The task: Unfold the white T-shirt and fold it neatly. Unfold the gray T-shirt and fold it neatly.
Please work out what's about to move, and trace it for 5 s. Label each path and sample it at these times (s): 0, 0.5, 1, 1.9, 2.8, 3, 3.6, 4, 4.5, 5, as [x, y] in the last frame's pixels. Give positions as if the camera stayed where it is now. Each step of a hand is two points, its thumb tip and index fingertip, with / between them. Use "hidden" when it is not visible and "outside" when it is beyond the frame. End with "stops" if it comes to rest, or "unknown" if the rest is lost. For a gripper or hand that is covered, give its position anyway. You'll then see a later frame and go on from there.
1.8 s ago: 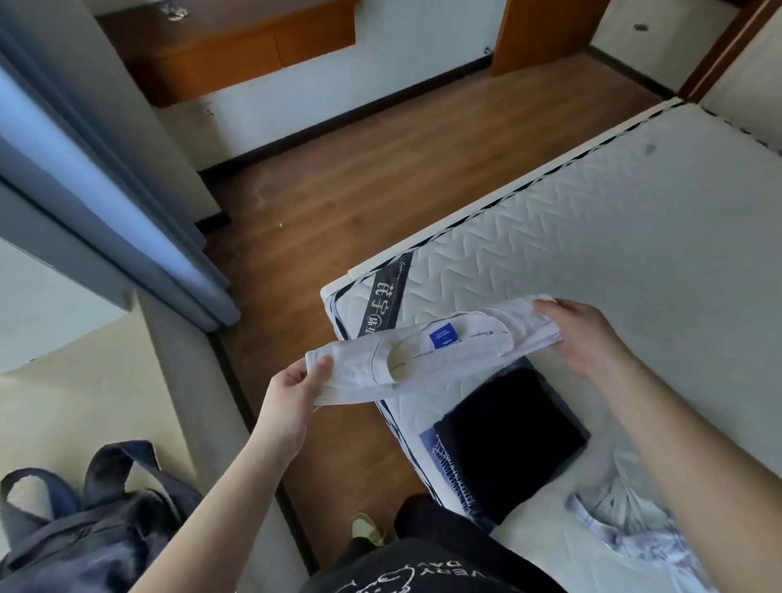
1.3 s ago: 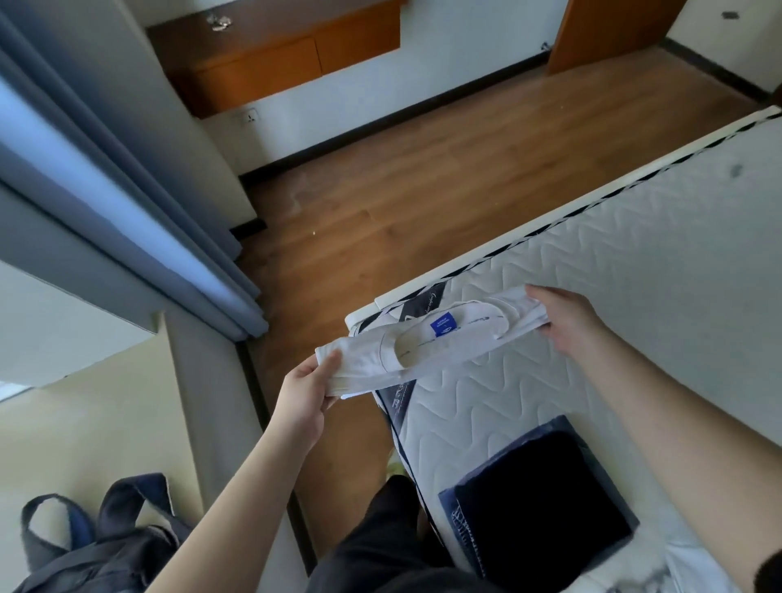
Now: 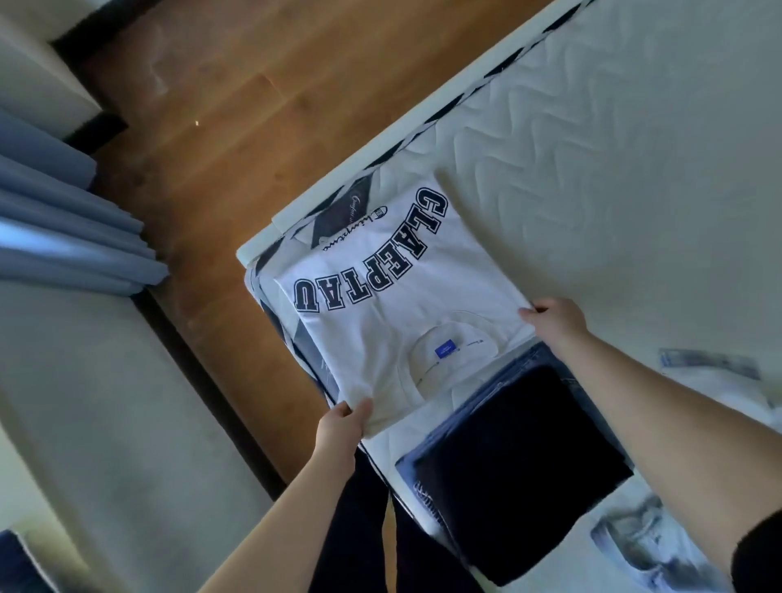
left hand: [370, 401]/[370, 404] [394, 419]/[382, 432] [365, 298]/[362, 282] [368, 280]/[357, 249] [324, 325]/[316, 285] [338, 374]/[326, 318] outside/[285, 553] outside outside outside
right hand: [520, 308]/[522, 315] [536, 317]/[539, 312] [440, 261]/[443, 239] [390, 226]/[408, 197] [428, 310]/[444, 271] [452, 375]/[473, 329] outside outside outside outside

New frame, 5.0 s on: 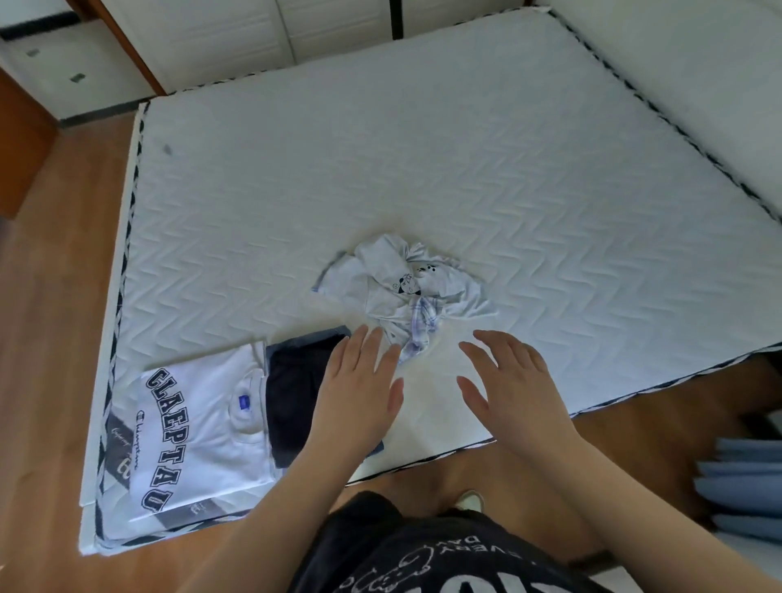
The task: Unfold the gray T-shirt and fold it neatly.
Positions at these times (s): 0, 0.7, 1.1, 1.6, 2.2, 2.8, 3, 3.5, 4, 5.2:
gray T-shirt with plaid collar: [403, 291] [403, 291] [403, 291] [399, 307] [413, 298] [433, 299] [444, 273] [477, 242] [507, 157] [498, 215]
left hand: [392, 386]/[385, 352] [395, 332]/[396, 300] [419, 312]/[412, 289] [416, 308]/[412, 305] [425, 289]/[430, 283] [395, 260]/[392, 265] [432, 222]/[431, 210] [492, 141]/[470, 161] outside [505, 257]/[485, 219]
right hand: [467, 380]/[473, 349] [463, 311]/[465, 285] [462, 302]/[457, 281] [453, 312]/[442, 294] [455, 287]/[446, 282] [501, 225]/[489, 226] [504, 188]/[493, 188] [532, 77]/[515, 81] [515, 239]/[525, 203] [563, 40]/[528, 48]

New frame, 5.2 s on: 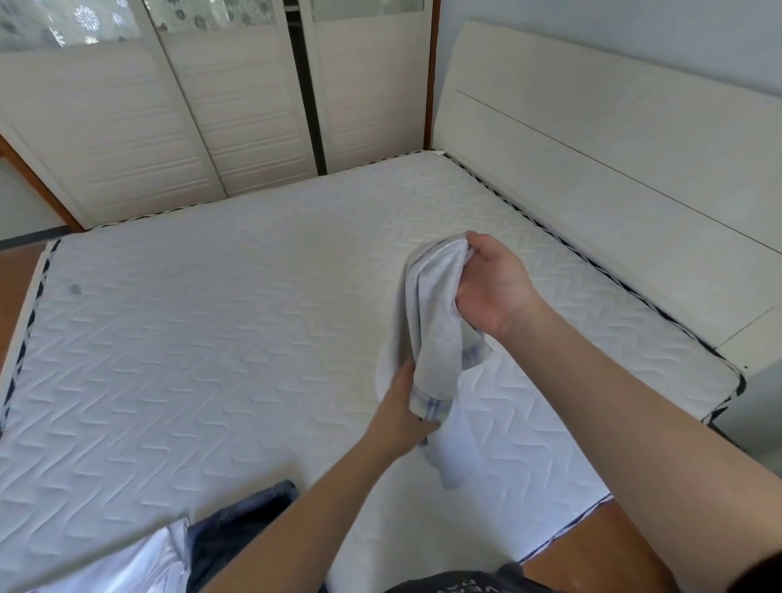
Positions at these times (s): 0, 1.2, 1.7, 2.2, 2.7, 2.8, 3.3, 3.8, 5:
gray T-shirt with plaid collar: [434, 342] [427, 377] [441, 397] [439, 392] [436, 395] [443, 386] [446, 377] [432, 372] [547, 317]
left hand: [448, 412]/[423, 368] [416, 308]/[415, 314] [427, 336]/[449, 345] [430, 348]/[437, 345] [447, 354]/[426, 358] [442, 368]/[422, 364] [369, 414]/[358, 421] [327, 370]/[327, 381] [387, 246]/[389, 252]
right hand: [463, 239]/[435, 244] [437, 379]/[444, 384] [478, 309]/[461, 322] [487, 312]/[489, 310] [490, 334]/[480, 336] [495, 327]/[484, 329] [558, 271]/[552, 279] [584, 292]/[580, 295] [705, 257]/[692, 253]

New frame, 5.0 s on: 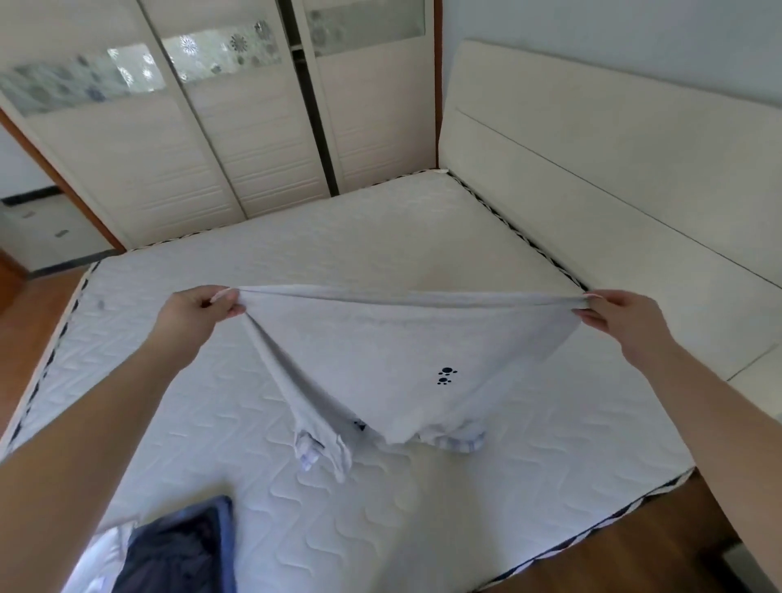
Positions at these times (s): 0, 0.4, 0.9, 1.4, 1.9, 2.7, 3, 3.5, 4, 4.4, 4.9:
gray T-shirt with plaid collar: [397, 361] [378, 333] [365, 310] [365, 264] [351, 200] [408, 387] [413, 414] [420, 428] [420, 426] [420, 426] [414, 415]
left hand: [232, 290]/[239, 295] [211, 269]/[213, 266] [178, 244]/[190, 245] [207, 159]/[200, 156] [192, 165]/[199, 155] [327, 522]/[321, 516] [335, 583]/[334, 581] outside [330, 511]/[326, 506] [309, 423]/[302, 421] [304, 380]/[300, 382]
right hand: [591, 300]/[582, 294] [550, 233]/[543, 229] [520, 191]/[515, 189] [484, 132]/[476, 133] [474, 122]/[467, 120] [543, 431]/[545, 434] [573, 479]/[574, 480] [580, 501]/[587, 499] [496, 432]/[497, 426] [417, 405]/[417, 398] [357, 367]/[356, 356]

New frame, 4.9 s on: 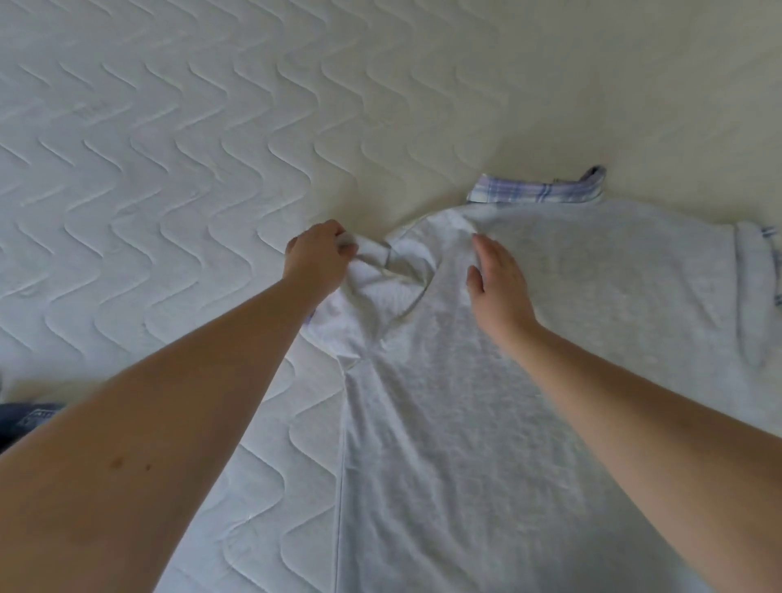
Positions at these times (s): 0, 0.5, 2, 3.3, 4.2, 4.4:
gray T-shirt with plaid collar: [550, 416] [541, 398] [504, 404] [496, 411] [523, 418] [520, 423]
left hand: [352, 242]/[343, 241] [300, 278]/[275, 303] [246, 326]/[244, 302] [271, 279]/[258, 273] [295, 268]/[306, 273] [297, 271]/[305, 275]
right hand: [474, 265]/[480, 233] [454, 250]/[470, 218] [325, 296]/[314, 269] [290, 416]/[265, 392] [393, 327]/[389, 302] [430, 272]/[437, 237]

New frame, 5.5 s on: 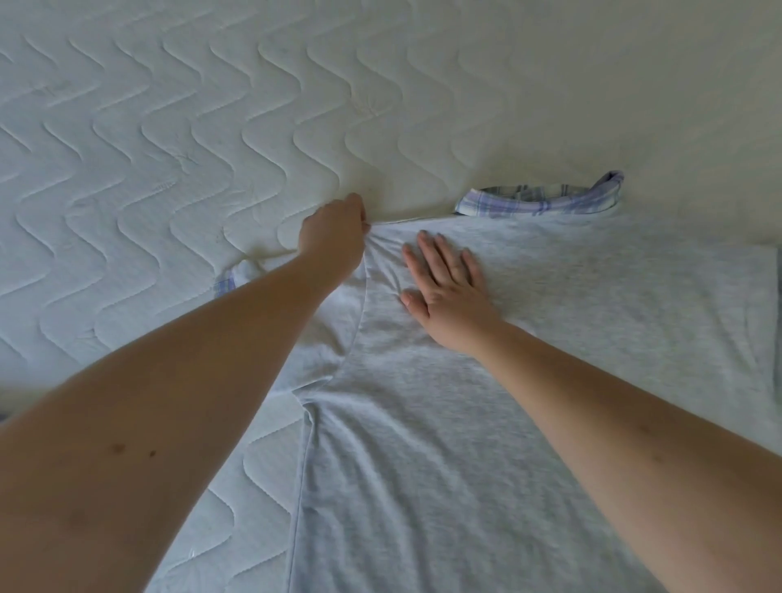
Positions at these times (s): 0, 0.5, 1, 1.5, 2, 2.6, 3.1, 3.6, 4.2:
gray T-shirt with plaid collar: [525, 422] [532, 436] [554, 485] [603, 465] [603, 439] [614, 440] [625, 503] [599, 530] [615, 574]
left hand: [359, 216]/[353, 218] [300, 255]/[264, 256] [341, 284]/[332, 286] [421, 256]/[447, 255] [425, 246]/[425, 234] [421, 224]/[401, 212] [385, 336]/[375, 353] outside outside
right hand: [406, 286]/[411, 242] [401, 287]/[403, 241] [367, 323]/[343, 310] [558, 311]/[491, 316] [495, 353]/[508, 320] [541, 335]/[553, 326] [494, 427]/[498, 421] [398, 526]/[405, 516] outside

